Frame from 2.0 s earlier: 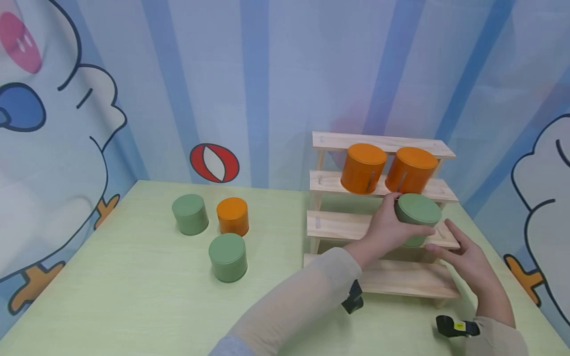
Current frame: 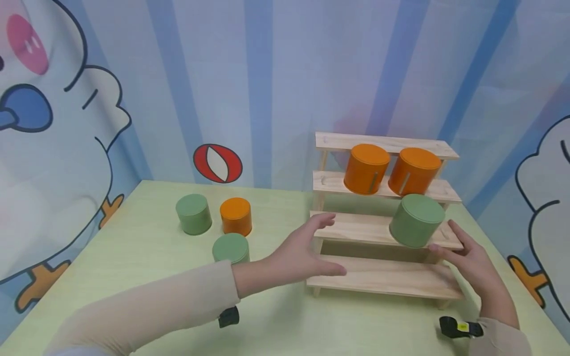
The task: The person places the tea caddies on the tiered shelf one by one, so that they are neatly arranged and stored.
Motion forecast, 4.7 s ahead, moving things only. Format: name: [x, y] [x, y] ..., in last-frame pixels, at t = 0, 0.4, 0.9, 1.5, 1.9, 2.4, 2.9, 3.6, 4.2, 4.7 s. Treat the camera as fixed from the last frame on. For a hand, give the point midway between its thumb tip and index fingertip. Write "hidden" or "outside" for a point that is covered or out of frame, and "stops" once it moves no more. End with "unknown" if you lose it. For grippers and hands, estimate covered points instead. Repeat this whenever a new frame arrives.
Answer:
green tea caddy: [231, 252] [231, 252] [231, 252] [233, 257] [231, 258] [232, 257] [231, 257] [231, 257] [238, 254] [245, 248]
left hand: [335, 235] [306, 230] [270, 231] [244, 232] [239, 233] [238, 240] [238, 242] [238, 245] [245, 241] [253, 236]

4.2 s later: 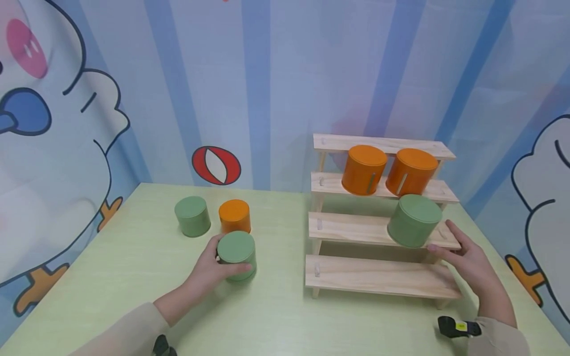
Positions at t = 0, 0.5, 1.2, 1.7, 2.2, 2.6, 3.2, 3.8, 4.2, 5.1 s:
green tea caddy: [237, 255] [244, 249] [257, 233] [283, 223] [307, 216] [323, 212] [340, 210] [351, 210] [360, 213] [367, 215]
left hand: [244, 242] [252, 237] [263, 224] [287, 215] [308, 208] [324, 204] [339, 202] [350, 203] [358, 204] [364, 205]

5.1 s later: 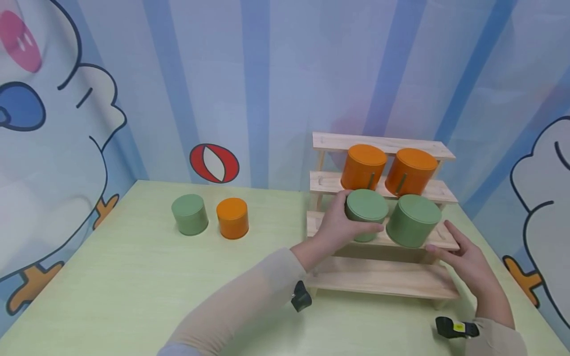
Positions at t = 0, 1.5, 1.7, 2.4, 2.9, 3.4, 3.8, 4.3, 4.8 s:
left hand: [363, 205] [364, 205] [363, 204] [336, 211] [298, 211] [261, 207] [243, 201] [236, 200] [235, 204]

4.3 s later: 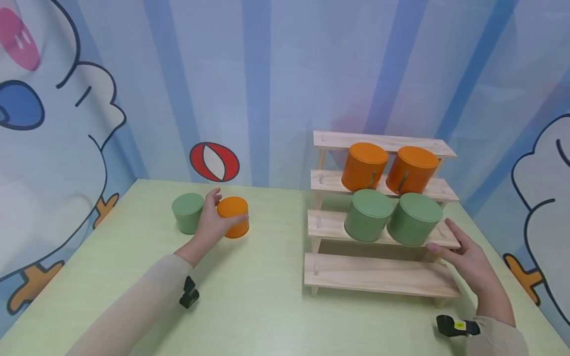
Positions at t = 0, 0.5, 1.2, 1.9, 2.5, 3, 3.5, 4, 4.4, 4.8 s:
orange tea caddy: [233, 217] [233, 217] [233, 216] [234, 216] [236, 216] [246, 220] [259, 229] [270, 237] [280, 245] [289, 246]

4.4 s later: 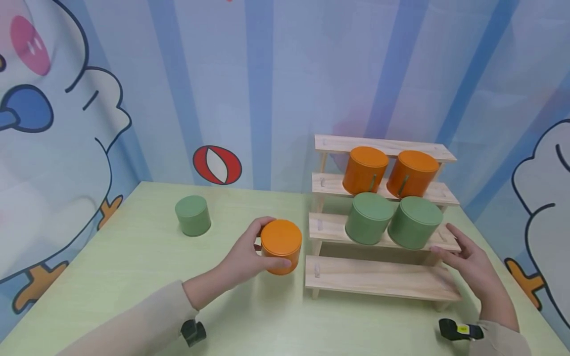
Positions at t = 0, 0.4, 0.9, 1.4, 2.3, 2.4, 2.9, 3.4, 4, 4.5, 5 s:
orange tea caddy: [281, 246] [290, 248] [314, 257] [344, 261] [393, 273] [396, 274] [408, 272] [418, 273] stops
left hand: [284, 235] [292, 236] [315, 243] [343, 248] [386, 259] [390, 260] [399, 257] [407, 258] [410, 260] [406, 258] [380, 265]

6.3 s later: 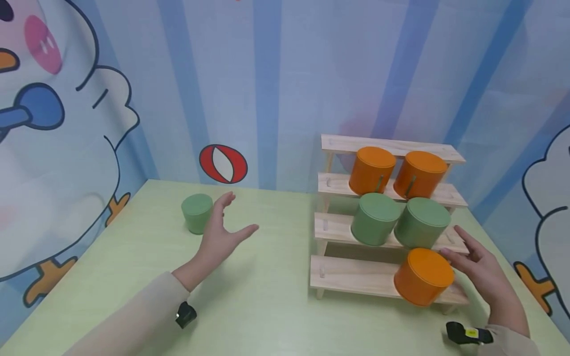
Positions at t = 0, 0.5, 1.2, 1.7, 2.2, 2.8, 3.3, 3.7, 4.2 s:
green tea caddy: [198, 214] [198, 214] [198, 214] [199, 214] [199, 214] [200, 214] [205, 212] [215, 212] [232, 220]
left hand: [247, 206] [214, 194] [203, 194] [203, 197] [204, 201] [206, 202] [212, 200] [222, 201] [238, 209]

